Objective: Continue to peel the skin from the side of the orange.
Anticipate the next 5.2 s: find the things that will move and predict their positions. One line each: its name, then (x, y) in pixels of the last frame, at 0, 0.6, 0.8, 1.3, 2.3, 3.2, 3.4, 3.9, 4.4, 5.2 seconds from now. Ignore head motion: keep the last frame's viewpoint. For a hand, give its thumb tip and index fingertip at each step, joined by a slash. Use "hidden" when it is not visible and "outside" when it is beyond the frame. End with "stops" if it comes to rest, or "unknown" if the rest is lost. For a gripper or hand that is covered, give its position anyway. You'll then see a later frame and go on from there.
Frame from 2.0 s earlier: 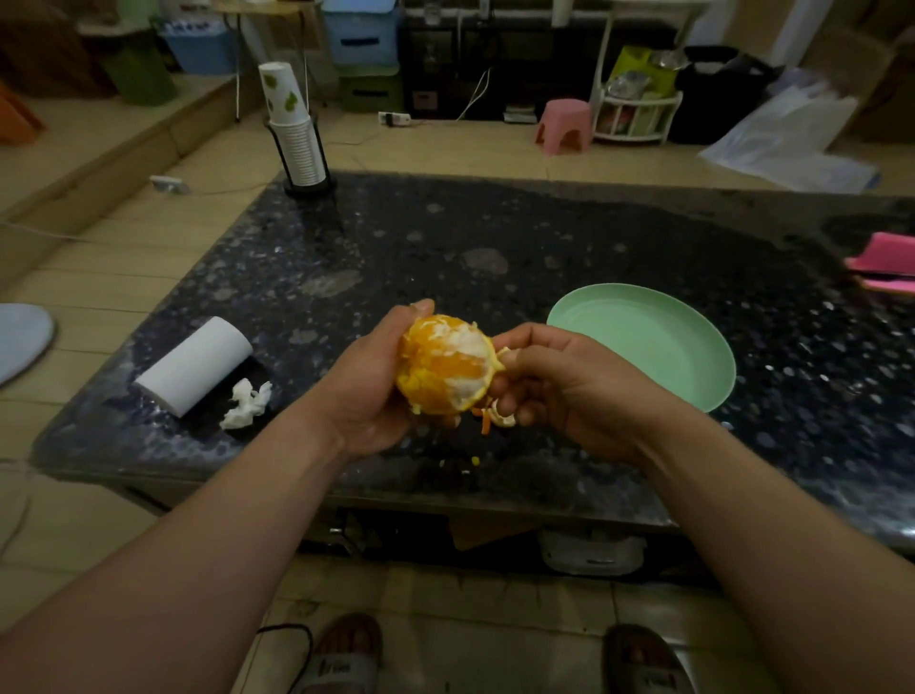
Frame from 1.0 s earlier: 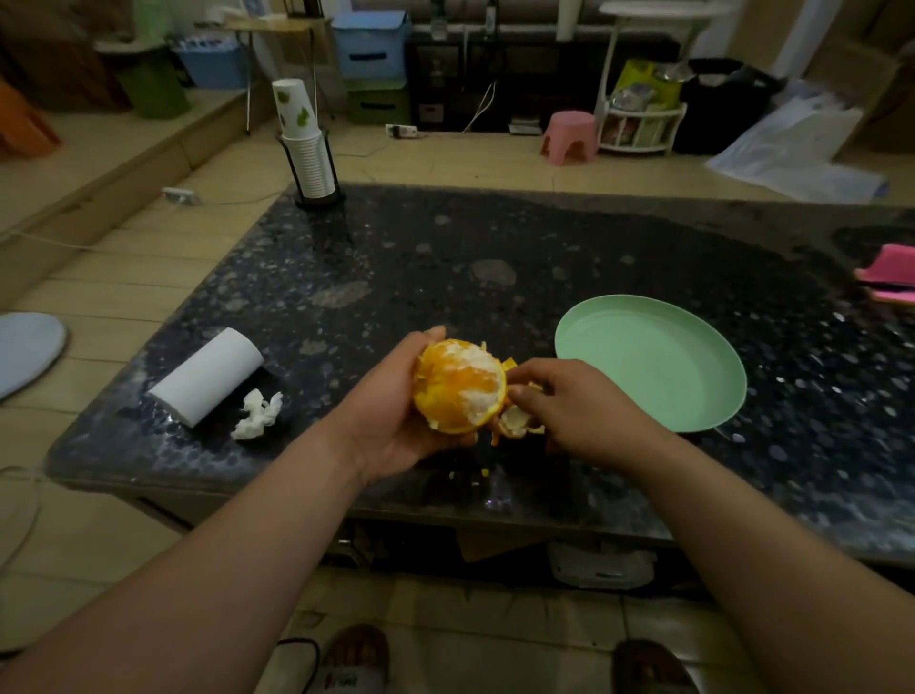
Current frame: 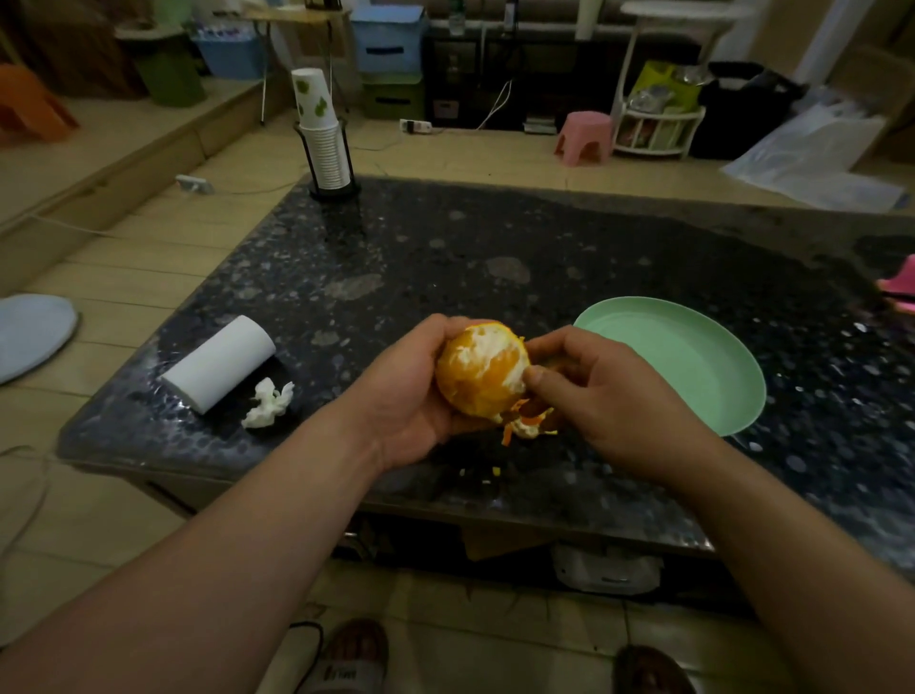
partly peeled orange: (482, 369) (483, 382) (488, 383) (487, 382) (470, 372) (476, 397) (486, 410) (488, 405) (485, 407) (464, 368)
curled orange peel piece: hidden hidden hidden hidden (528, 372) (553, 445) stops
left hand: (469, 327)/(504, 337) (483, 327)/(502, 344) (484, 333)/(506, 347) (481, 332)/(511, 345) (462, 327)/(495, 346) (484, 346)/(508, 370) (496, 358)/(515, 386) (493, 349)/(516, 374) (492, 344)/(512, 366) (436, 319)/(488, 349)
right hand: (528, 373)/(520, 358) (513, 388)/(508, 352) (517, 388)/(514, 350) (525, 383)/(513, 352) (532, 387)/(518, 389) (524, 378)/(511, 375) (526, 395)/(519, 389) (530, 385)/(524, 381) (529, 382)/(522, 388) (528, 353)/(514, 355)

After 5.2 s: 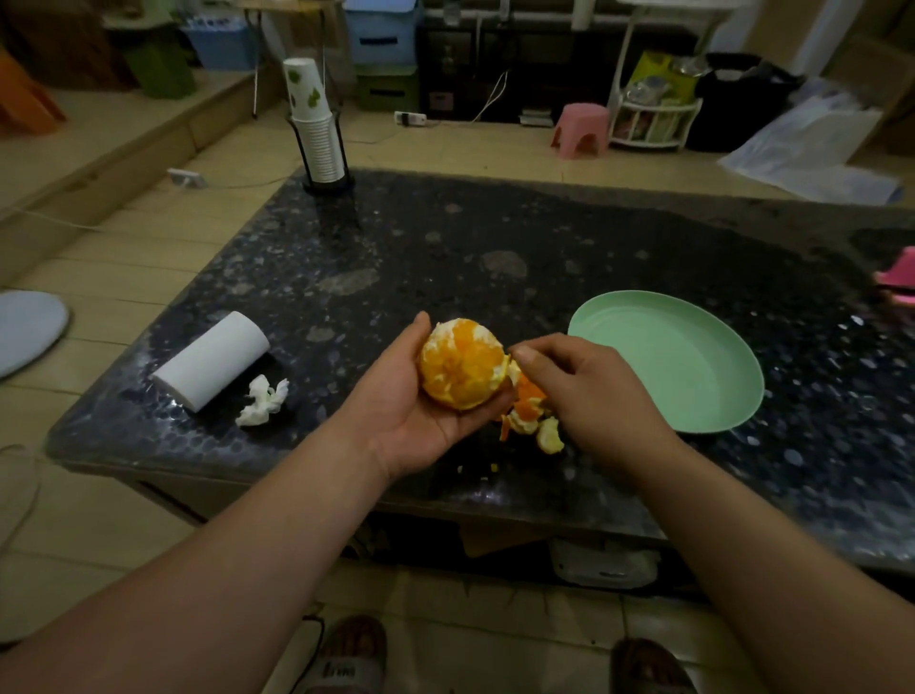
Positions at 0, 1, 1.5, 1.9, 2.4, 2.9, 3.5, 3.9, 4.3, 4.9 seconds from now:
partly peeled orange: (462, 363) (484, 393) (487, 391) (488, 392) (498, 381) (475, 361) (463, 370) (486, 372) (500, 376) (501, 386)
small orange peel piece: hidden hidden hidden hidden (543, 359) (552, 336) hidden hidden hidden hidden
left hand: (432, 313)/(486, 344) (498, 334)/(512, 353) (492, 336)/(504, 351) (493, 337)/(509, 351) (503, 321)/(521, 346) (470, 306)/(508, 333) (448, 332)/(483, 348) (481, 314)/(507, 351) (516, 323)/(529, 357) (527, 343)/(521, 345)
right hand: (526, 348)/(512, 349) (523, 387)/(511, 367) (524, 388)/(516, 378) (528, 392)/(522, 393) (542, 374)/(539, 373) (542, 344)/(549, 343) (510, 364)/(497, 352) (530, 358)/(511, 365) (538, 366)/(518, 377) (540, 385)/(519, 393)

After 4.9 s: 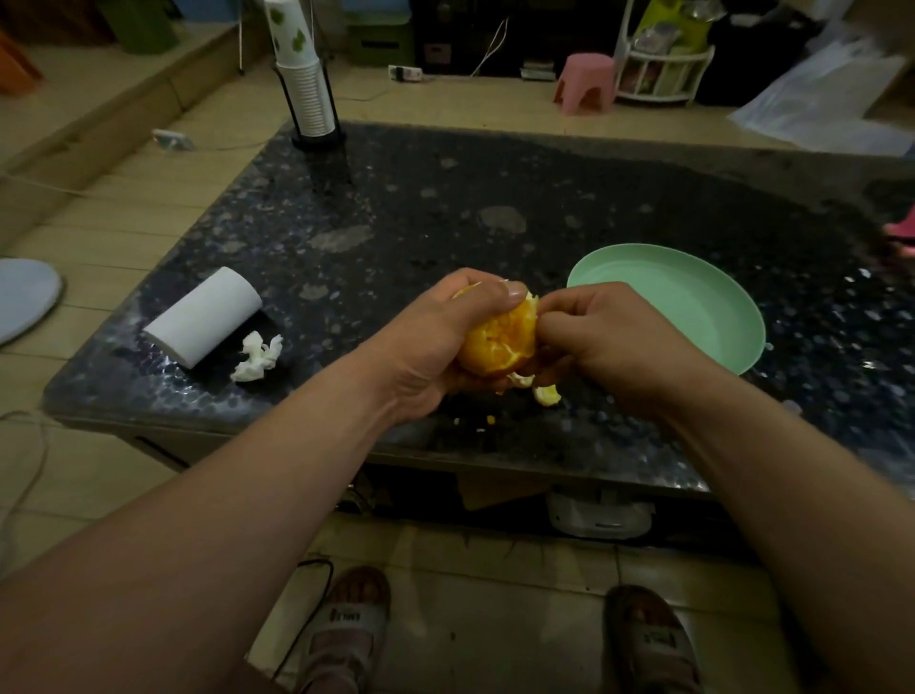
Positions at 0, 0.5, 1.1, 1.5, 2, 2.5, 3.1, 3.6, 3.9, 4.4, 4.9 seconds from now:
partly peeled orange: (496, 335) (492, 333) (482, 341) (478, 328) (477, 330) (443, 301) (473, 311) (486, 312) stops
left hand: (523, 289)/(517, 294) (517, 293)/(513, 297) (515, 308)/(508, 304) (497, 288)/(505, 290) (486, 286)/(505, 294) (430, 247)/(486, 288) (473, 262)/(478, 284) (493, 272)/(475, 277) (494, 270)/(475, 277) (472, 258)/(491, 285) (479, 256)/(487, 279)
right hand: (537, 335)/(515, 344) (530, 342)/(511, 344) (515, 350)/(504, 360) (524, 342)/(516, 352) (528, 339)/(520, 347) (532, 324)/(510, 325) (499, 304)/(510, 311) (519, 323)/(520, 349) (522, 326)/(513, 345) (532, 317)/(520, 336) (519, 327)/(520, 356)

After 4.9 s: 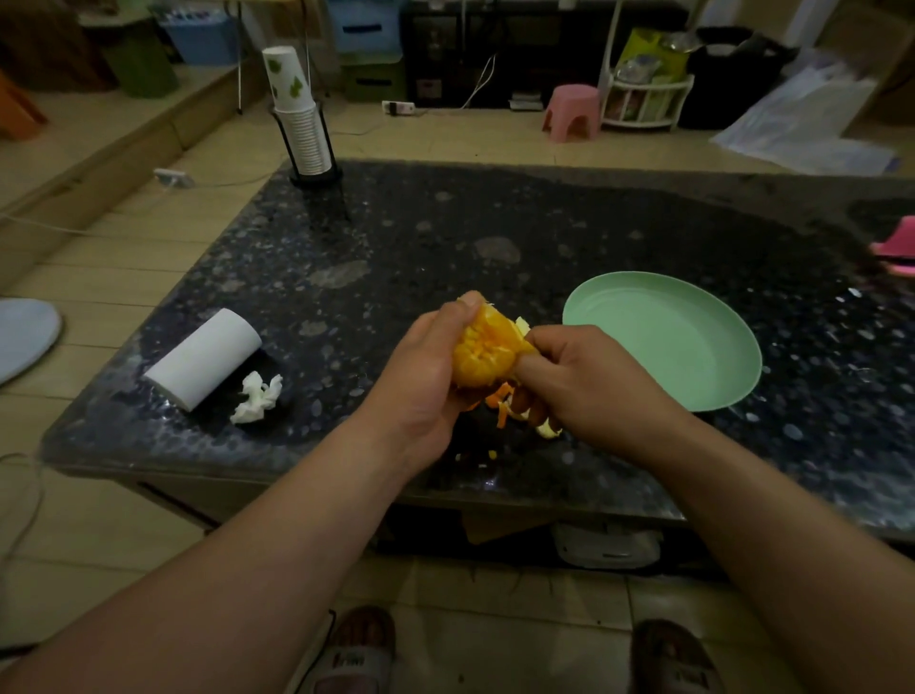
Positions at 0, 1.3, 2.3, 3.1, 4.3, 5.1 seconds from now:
partly peeled orange: (488, 348) (444, 338) (481, 361) (477, 351) (455, 336) (478, 352)
left hand: (475, 294)/(483, 314) (430, 285)/(479, 321) (489, 299)/(512, 338) (477, 290)/(508, 326) (432, 285)/(481, 316) (454, 290)/(490, 322)
right hand: (517, 363)/(519, 391) (545, 367)/(543, 393) (519, 366)/(505, 404) (520, 366)/(516, 404) (488, 347)/(486, 380) (506, 379)/(502, 392)

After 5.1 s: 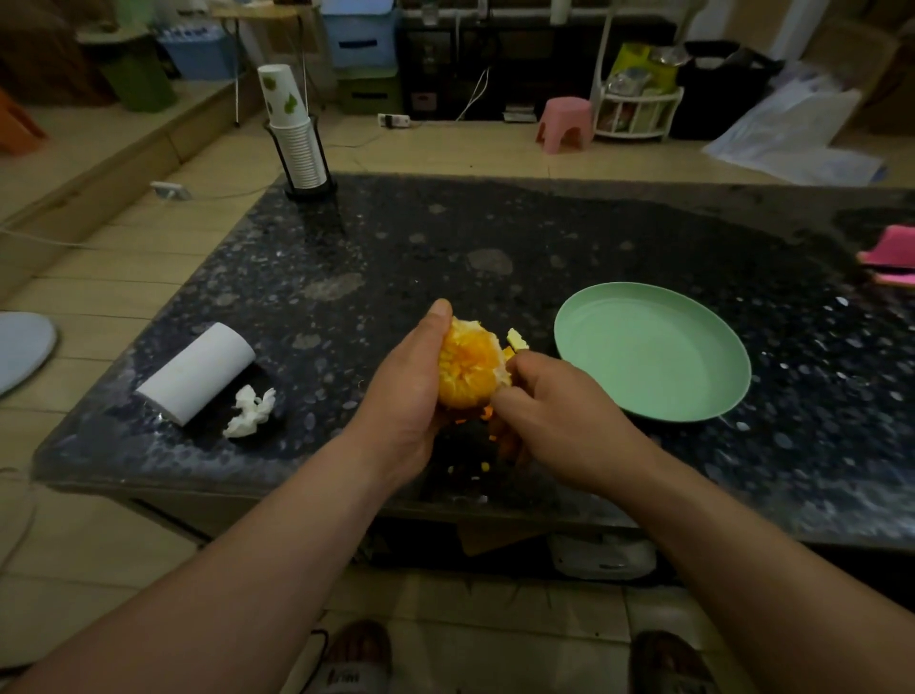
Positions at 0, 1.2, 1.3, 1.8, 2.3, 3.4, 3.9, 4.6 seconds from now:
partly peeled orange: (469, 365) (476, 372) (476, 373) (480, 372) (455, 346) (454, 359) (472, 369) (467, 365)
left hand: (444, 304)/(480, 335) (504, 339)/(493, 322) (498, 337)/(498, 332) (504, 338)/(501, 331) (441, 293)/(486, 313) (443, 304)/(467, 332) (471, 322)/(475, 340) (456, 312)/(468, 336)
right hand: (497, 392)/(493, 404) (521, 377)/(521, 409) (518, 382)/(517, 413) (512, 383)/(510, 419) (520, 356)/(506, 387) (482, 361)/(483, 392) (500, 384)/(499, 409) (506, 381)/(495, 410)

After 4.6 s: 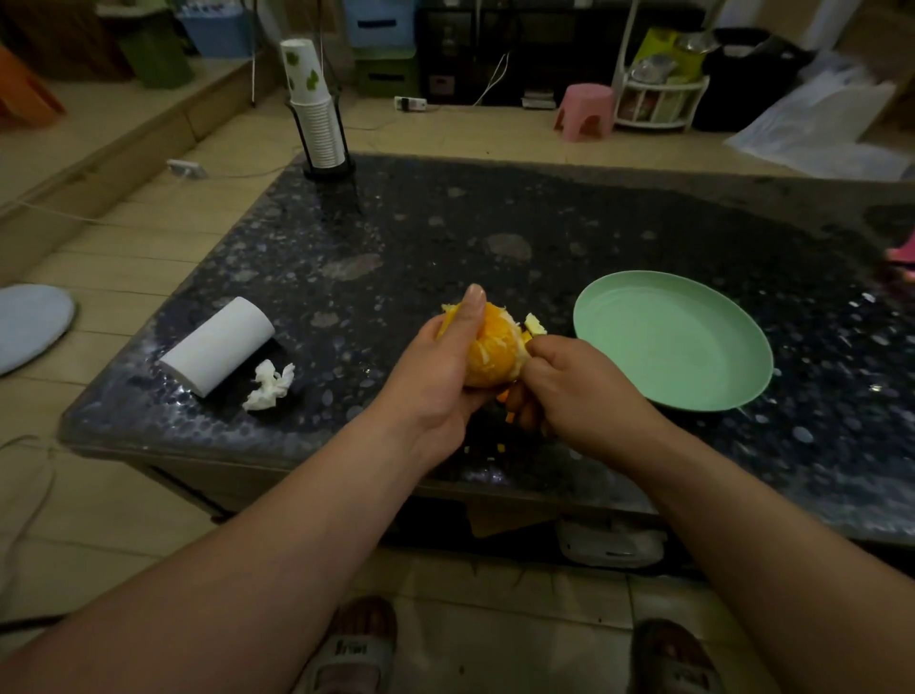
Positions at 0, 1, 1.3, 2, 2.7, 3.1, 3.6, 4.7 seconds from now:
partly peeled orange: (488, 346) (429, 305) (465, 328) (496, 349) (501, 354) (507, 362) (493, 338) (490, 347)
left hand: (480, 292)/(488, 318) (392, 258)/(456, 282) (446, 273)/(483, 313) (498, 289)/(525, 331) (511, 296)/(522, 332) (519, 301)/(534, 337) (474, 274)/(527, 319) (491, 302)/(507, 321)
right hand: (526, 364)/(514, 392) (548, 336)/(524, 331) (534, 357)/(521, 334) (534, 351)/(533, 381) (534, 359)/(543, 386) (540, 370)/(543, 395) (551, 350)/(553, 372) (544, 317)/(539, 344)

